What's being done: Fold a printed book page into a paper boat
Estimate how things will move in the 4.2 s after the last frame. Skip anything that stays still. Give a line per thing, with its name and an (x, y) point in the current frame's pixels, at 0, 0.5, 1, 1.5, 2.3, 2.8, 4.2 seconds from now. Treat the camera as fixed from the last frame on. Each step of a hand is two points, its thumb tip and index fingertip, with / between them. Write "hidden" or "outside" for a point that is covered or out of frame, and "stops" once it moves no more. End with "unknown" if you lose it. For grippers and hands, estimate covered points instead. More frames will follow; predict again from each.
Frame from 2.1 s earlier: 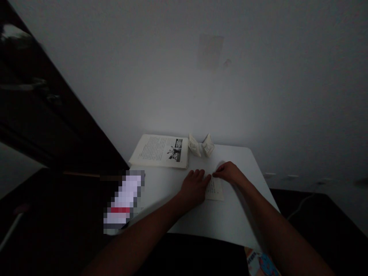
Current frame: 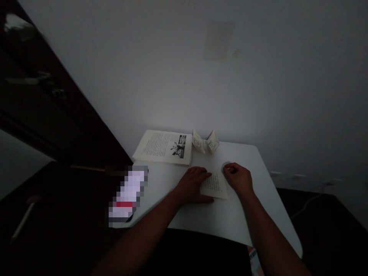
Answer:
printed book page: (213, 185) (212, 182) (212, 182) (211, 181) (216, 176) (215, 175) (215, 173)
left hand: (213, 202)/(212, 175) (211, 195)/(210, 175) (205, 177)/(205, 178) (202, 173)/(202, 175) (199, 172)/(200, 171) (198, 171)/(198, 170) (199, 171)/(199, 168)
right hand: (225, 169)/(225, 168) (226, 168)/(226, 168) (226, 168)/(226, 168) (220, 173)/(218, 170) (226, 168)/(228, 170) (226, 168)/(225, 165) (208, 194)/(204, 189)

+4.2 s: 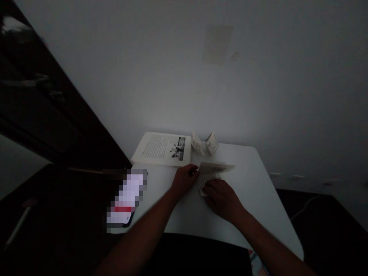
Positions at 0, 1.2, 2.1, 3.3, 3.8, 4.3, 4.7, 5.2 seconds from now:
left hand: (198, 173)/(199, 170) (195, 180)/(199, 176) (207, 192)/(213, 184) (210, 197)/(210, 180) stops
right hand: (208, 197)/(204, 192) (213, 185)/(213, 188) (217, 179)/(220, 185) (219, 178)/(222, 184) stops

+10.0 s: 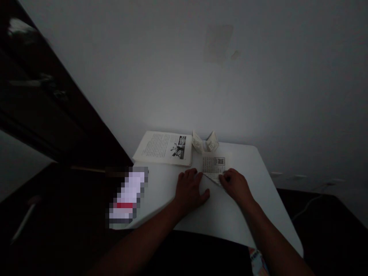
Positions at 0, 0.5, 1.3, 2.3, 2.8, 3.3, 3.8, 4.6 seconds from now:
right hand: (222, 175)/(224, 183) (221, 176)/(224, 182) (221, 175)/(224, 182) (221, 175)/(224, 181) (221, 175)/(224, 181) (219, 174)/(224, 182) (218, 173)/(224, 182) (207, 171)/(212, 172)

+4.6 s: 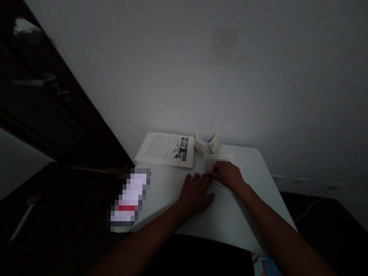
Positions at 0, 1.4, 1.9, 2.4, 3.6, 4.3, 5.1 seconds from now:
right hand: (209, 173)/(215, 174) (209, 175)/(212, 176) (210, 176)/(212, 177) (217, 181)/(218, 182) (214, 181)/(215, 181) (216, 182)/(216, 182) (213, 183)/(212, 182)

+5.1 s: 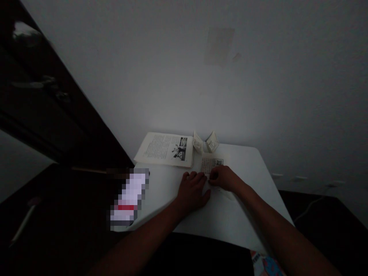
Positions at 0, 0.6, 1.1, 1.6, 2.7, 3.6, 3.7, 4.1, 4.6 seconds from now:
printed book page: (214, 171) (214, 172) (214, 171) (214, 172) (215, 173) (214, 174) (214, 174) (219, 183) (217, 199)
left hand: (210, 191)/(208, 179) (210, 192)/(208, 179) (210, 192)/(209, 180) (210, 191)/(208, 180) (209, 192)/(211, 182) (202, 180)/(199, 175) (202, 180)/(199, 176) (200, 178)/(200, 177) (198, 187)/(202, 188)
right hand: (211, 182)/(211, 181) (217, 187)/(215, 188) (211, 181)/(210, 181) (218, 189)/(218, 190) (224, 187)/(225, 190) (218, 190)/(222, 193) (217, 191)/(222, 194) (228, 179)/(235, 168) (233, 190)/(223, 188)

